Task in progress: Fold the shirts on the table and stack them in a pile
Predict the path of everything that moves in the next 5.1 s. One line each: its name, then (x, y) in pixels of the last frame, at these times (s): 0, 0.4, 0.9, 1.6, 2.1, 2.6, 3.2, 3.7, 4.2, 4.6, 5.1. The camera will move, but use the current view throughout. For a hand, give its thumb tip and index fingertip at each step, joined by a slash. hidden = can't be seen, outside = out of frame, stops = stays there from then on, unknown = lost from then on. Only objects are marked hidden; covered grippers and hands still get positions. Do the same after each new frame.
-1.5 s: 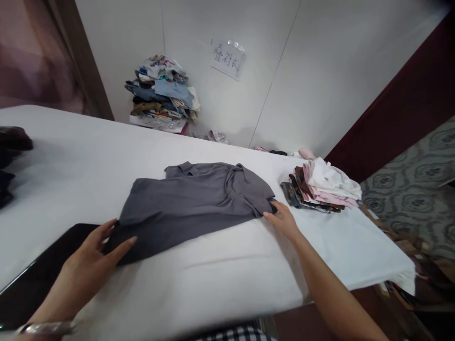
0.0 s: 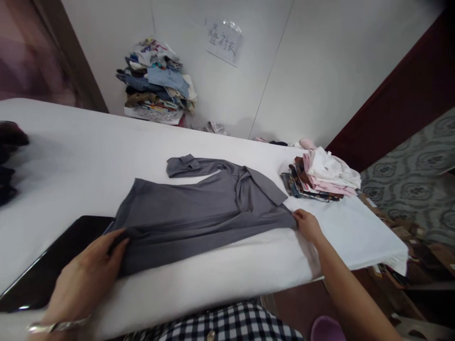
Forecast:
gray long-sleeved shirt: (206, 212) (203, 216) (208, 214) (203, 216) (202, 215) (200, 224) (210, 217) (210, 214) (218, 213) (221, 214) (220, 216)
right hand: (293, 212)/(292, 215) (269, 217)/(264, 210) (243, 214)/(243, 213) (258, 202)/(255, 197) (289, 185)/(287, 187) (224, 273)/(214, 257) (258, 197)/(252, 190) (275, 211)/(266, 203) (275, 212)/(268, 201) (280, 213)/(272, 202) (276, 217)/(268, 207)

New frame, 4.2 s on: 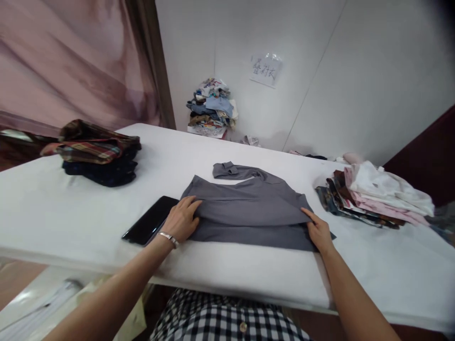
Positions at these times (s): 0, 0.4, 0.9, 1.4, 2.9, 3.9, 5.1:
gray long-sleeved shirt: (250, 210) (253, 211) (252, 213) (248, 213) (243, 211) (251, 212) (258, 218)
left hand: (195, 216)/(202, 203) (192, 202)/(198, 197) (200, 208)/(208, 205) (181, 230)/(196, 229) (229, 165)/(223, 164) (264, 178)/(267, 169) (205, 193)/(209, 195)
right hand: (307, 222)/(300, 209) (313, 223)/(304, 211) (308, 226)/(299, 216) (304, 233)/(295, 224) (270, 192)/(268, 187) (276, 175)/(272, 176) unknown

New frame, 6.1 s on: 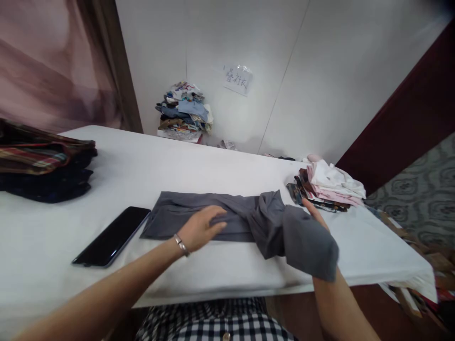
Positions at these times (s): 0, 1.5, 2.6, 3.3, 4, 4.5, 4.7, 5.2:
gray long-sleeved shirt: hidden (219, 220) (227, 220) (229, 220) stops

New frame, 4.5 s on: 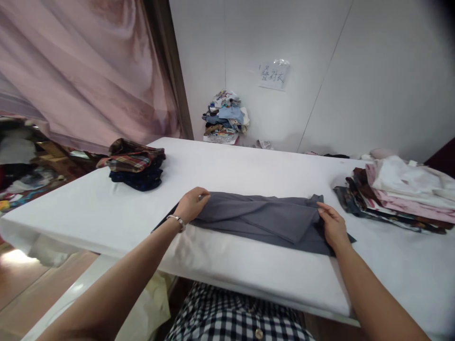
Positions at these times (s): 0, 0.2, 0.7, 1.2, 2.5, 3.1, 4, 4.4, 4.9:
gray long-sleeved shirt: (262, 218) (264, 219) (264, 217) (265, 219) (263, 217) (262, 215) (254, 215) stops
left hand: (210, 198)/(210, 197) (228, 211)/(228, 205) (218, 191)/(217, 195) (226, 194)/(224, 195) (221, 198)/(220, 200) (201, 200)/(209, 197) (214, 199)/(209, 198) (208, 194)/(200, 197) (206, 199)/(206, 195)
right hand: (318, 209)/(317, 204) (319, 211)/(317, 204) (319, 210)/(317, 204) (317, 210)/(314, 205) (312, 212)/(311, 205) (323, 210)/(324, 203) (305, 217)/(299, 208) (312, 211)/(309, 205) (314, 215)/(313, 208)

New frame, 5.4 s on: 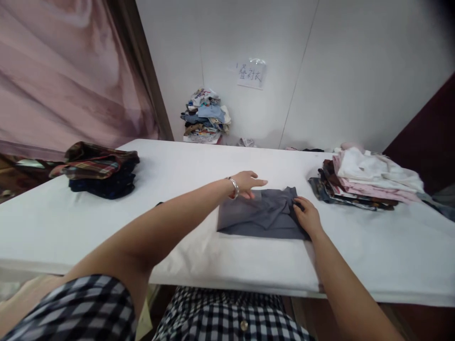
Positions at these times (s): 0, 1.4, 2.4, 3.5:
gray long-sleeved shirt: (262, 215) (255, 210) (282, 210) (284, 202)
left hand: (262, 182)/(253, 176) (226, 199)/(220, 191) (276, 210)/(273, 196) (254, 202)/(255, 199)
right hand: (294, 204)/(292, 200) (256, 226)/(249, 225) (301, 212)/(296, 205) (301, 190)/(295, 190)

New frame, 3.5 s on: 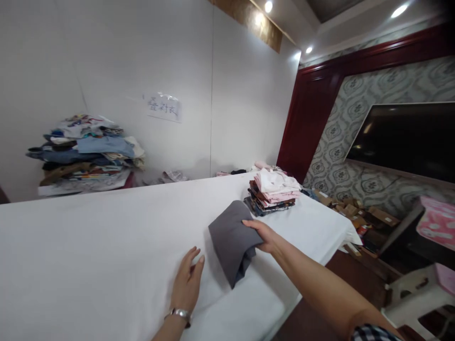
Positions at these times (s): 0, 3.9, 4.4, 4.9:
left hand: (201, 257)/(201, 250) (221, 269)/(219, 263) unknown

